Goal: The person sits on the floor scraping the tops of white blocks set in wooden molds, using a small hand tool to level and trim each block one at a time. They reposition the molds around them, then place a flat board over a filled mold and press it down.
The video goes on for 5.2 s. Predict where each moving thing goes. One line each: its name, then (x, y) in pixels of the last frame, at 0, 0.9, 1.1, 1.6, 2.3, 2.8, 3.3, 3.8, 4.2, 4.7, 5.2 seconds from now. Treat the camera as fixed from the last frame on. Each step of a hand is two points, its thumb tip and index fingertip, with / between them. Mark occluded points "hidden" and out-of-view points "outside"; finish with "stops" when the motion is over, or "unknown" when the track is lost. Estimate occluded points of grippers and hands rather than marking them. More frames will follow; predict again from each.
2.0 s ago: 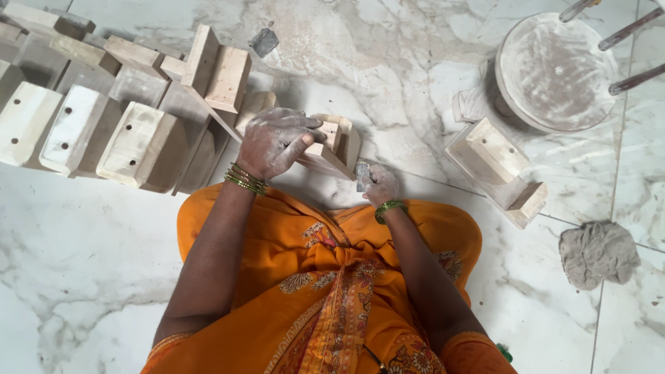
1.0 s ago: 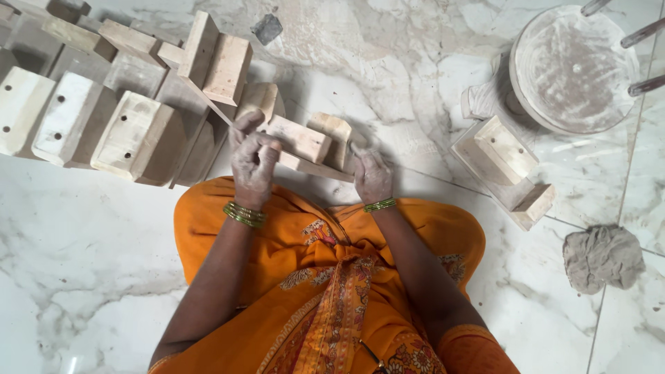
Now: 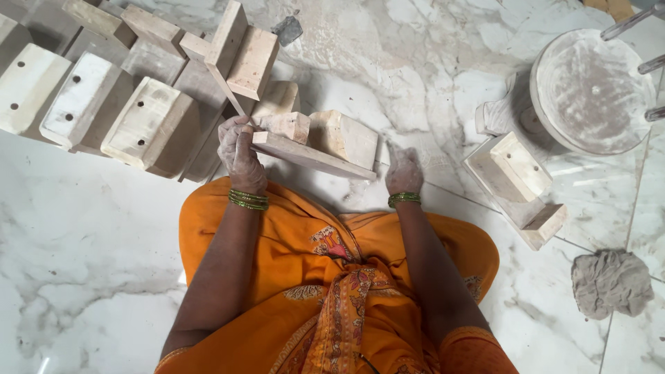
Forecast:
wooden mold with blocks: (317, 143) (304, 155) (312, 158) (340, 178) (325, 177) (323, 168) (324, 165) stops
small gray sandpaper piece: (393, 153) (324, 145) (333, 149) (366, 151) (334, 161) (339, 173) (334, 186) (364, 177) (351, 183) (326, 203) (320, 209)
left hand: (248, 125)/(257, 125) (276, 134)/(283, 138) (284, 136)/(289, 140) (338, 156)/(324, 158) (321, 179)/(257, 119) (323, 174)/(267, 128) (325, 179)/(268, 128) (308, 164)/(257, 123) (322, 169)/(267, 124) (316, 165)/(262, 122) (317, 166)/(264, 122)
right hand: (390, 149)/(387, 136) (346, 160)/(334, 143) (345, 164)/(326, 151) (367, 173)/(373, 146) (344, 180)/(344, 153) (355, 185)/(348, 168) (349, 192)/(338, 175) (358, 187)/(358, 184) (362, 180)/(355, 179) (342, 199)/(332, 195) (337, 204)/(330, 204)

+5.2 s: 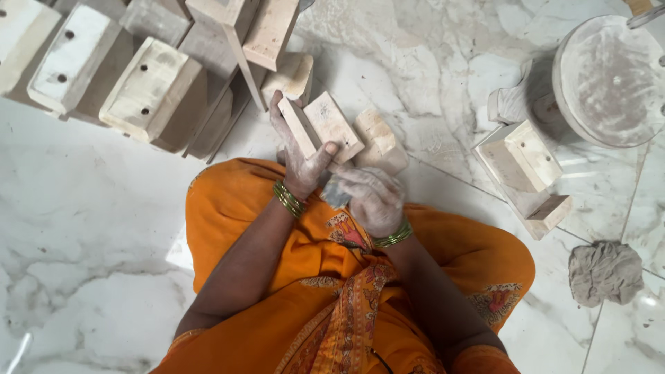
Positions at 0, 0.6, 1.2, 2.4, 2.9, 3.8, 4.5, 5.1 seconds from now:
wooden mold with blocks: (341, 140) (338, 138) (331, 140) (321, 137) stops
small gray sandpaper piece: (336, 191) (333, 179) (367, 160) (391, 163) (376, 136) (368, 161) (390, 156) (374, 150)
left hand: (335, 146)/(277, 96) (331, 144)/(271, 94) (316, 137)/(263, 95) (289, 122)/(243, 101) (299, 134)/(254, 91) (285, 127)/(245, 90) (283, 123)/(244, 91) (294, 130)/(249, 92)
right hand: (354, 187)/(347, 187) (354, 177)/(346, 172) (385, 164)/(382, 159) (401, 169)/(402, 167) (391, 147)/(392, 143) (382, 162)/(379, 164) (402, 162)/(396, 156) (387, 156)/(378, 149)

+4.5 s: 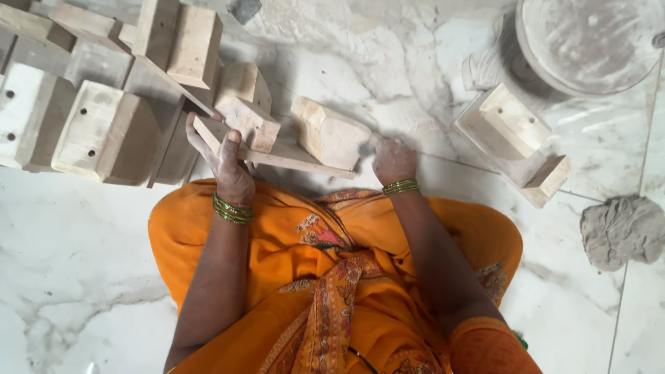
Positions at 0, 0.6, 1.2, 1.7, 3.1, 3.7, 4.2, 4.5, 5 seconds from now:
wooden mold with blocks: (283, 140) (282, 144) (282, 142) (283, 143) (286, 152) (297, 156) (303, 156) (287, 144) (280, 139)
small gray sandpaper piece: (367, 148) (338, 146) (357, 126) (377, 122) (362, 132) (347, 132) (366, 131) (365, 125) (360, 137)
left hand: (234, 137)/(194, 113) (245, 143)/(199, 113) (236, 139)/(195, 115) (237, 140)/(196, 115) (240, 155)/(202, 104) (249, 166)/(220, 101) (275, 153)/(249, 111) (234, 133)/(209, 110) (218, 129)/(188, 114)
right hand: (381, 151)/(374, 146) (353, 150)/(341, 145) (381, 136)/(373, 132) (392, 132)/(387, 131) (376, 146)/(370, 134) (369, 151)/(355, 133) (374, 143)/(368, 127) (370, 140)/(370, 124) (373, 152)/(364, 134)

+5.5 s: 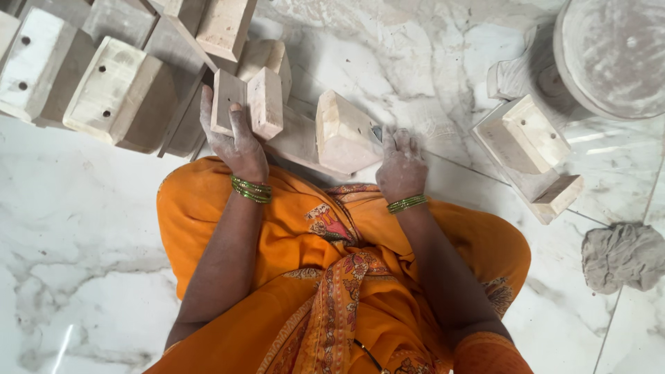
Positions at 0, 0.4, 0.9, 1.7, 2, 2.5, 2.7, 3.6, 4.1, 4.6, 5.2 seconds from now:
wooden mold with blocks: (296, 123) (302, 126) (369, 150) (374, 174) (378, 169) stops
small gray sandpaper piece: (377, 133) (396, 134) (395, 119) (401, 147) (410, 155) hidden hidden hidden hidden hidden hidden
left hand: (234, 106)/(206, 89) (250, 111)/(220, 89) (361, 139)/(358, 108) (410, 124)/(412, 81) (401, 121)/(410, 87) (405, 123)/(413, 94) (407, 127)/(412, 96) (405, 122)/(411, 96) (405, 120)/(411, 97) (406, 119)/(413, 94) (407, 117)/(412, 91)
right hand: (391, 159)/(390, 128) (403, 151)/(407, 139) (399, 131)/(398, 124) (393, 165)/(395, 142) (394, 159)/(402, 138) (396, 153)/(403, 151) (393, 155)/(405, 152) (351, 157)/(376, 124) (358, 143)/(376, 127) (346, 158)/(371, 128) (368, 156)/(380, 126)

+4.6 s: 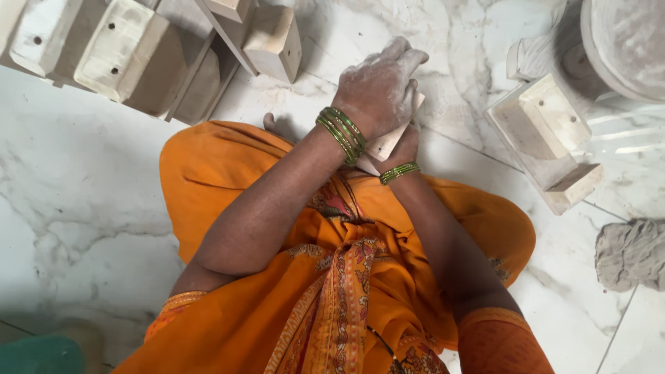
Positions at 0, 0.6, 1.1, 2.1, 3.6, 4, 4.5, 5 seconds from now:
left hand: (413, 90)/(422, 63) (414, 88)/(421, 60) (416, 92)/(422, 62) (419, 86)/(422, 62) (424, 83)/(423, 58) stops
right hand: (352, 134)/(379, 104) (375, 132)/(389, 102) (365, 134)/(376, 98) (359, 150)/(366, 118) (368, 131)/(375, 97) (362, 147)/(364, 114) (371, 140)/(373, 108) (390, 119)/(389, 106)

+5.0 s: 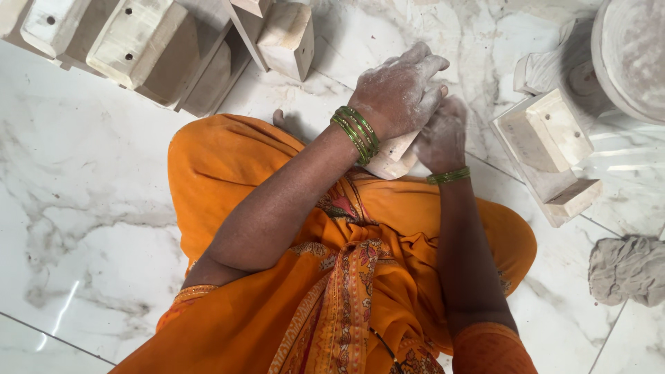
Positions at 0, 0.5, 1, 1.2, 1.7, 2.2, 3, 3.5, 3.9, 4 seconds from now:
wooden mold with blocks: (395, 149) (396, 148) (399, 145) (400, 138) (406, 125) stops
small gray sandpaper piece: hidden hidden hidden (384, 157) (403, 149) (415, 138) (415, 145) (415, 145) (411, 142) hidden
left hand: (441, 90)/(442, 65) (441, 91)/(441, 67) (425, 97)/(443, 66) (428, 91)/(452, 65) (438, 86)/(472, 68) (438, 85)/(467, 65) (441, 88)/(467, 61) (439, 83)/(467, 65) stops
right hand: (399, 123)/(399, 110) (410, 121)/(410, 107) (421, 138)/(429, 136) (408, 155)/(412, 155) (427, 153)/(424, 152) (421, 176)/(437, 154) (451, 292)/(489, 294) (539, 167)/(548, 150) (397, 147)/(411, 127) (389, 154)/(399, 140)

